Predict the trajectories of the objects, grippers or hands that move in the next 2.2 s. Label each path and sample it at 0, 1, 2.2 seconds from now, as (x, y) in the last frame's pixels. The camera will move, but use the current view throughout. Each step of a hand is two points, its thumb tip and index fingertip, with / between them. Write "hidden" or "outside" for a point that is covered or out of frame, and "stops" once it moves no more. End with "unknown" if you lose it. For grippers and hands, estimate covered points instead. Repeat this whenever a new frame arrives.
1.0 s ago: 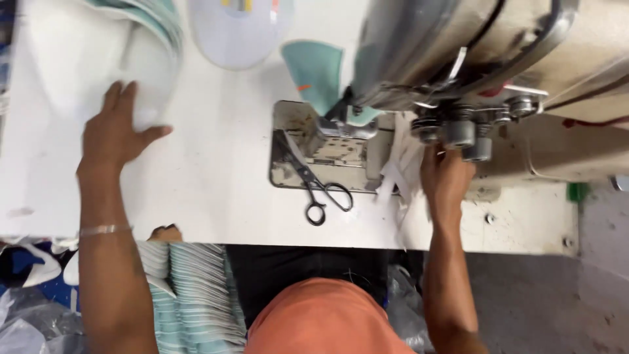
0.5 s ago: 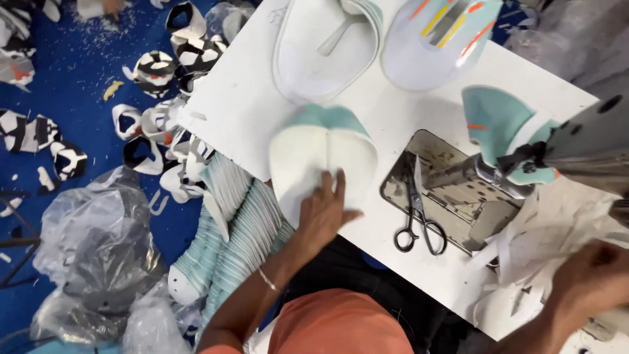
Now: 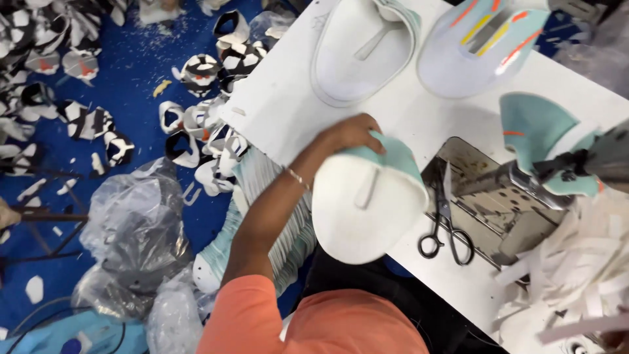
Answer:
mint and white shoe upper: (369, 197) (444, 262) (452, 280)
left hand: (382, 154)/(380, 136) (452, 252)/(456, 234) (465, 259)/(472, 232)

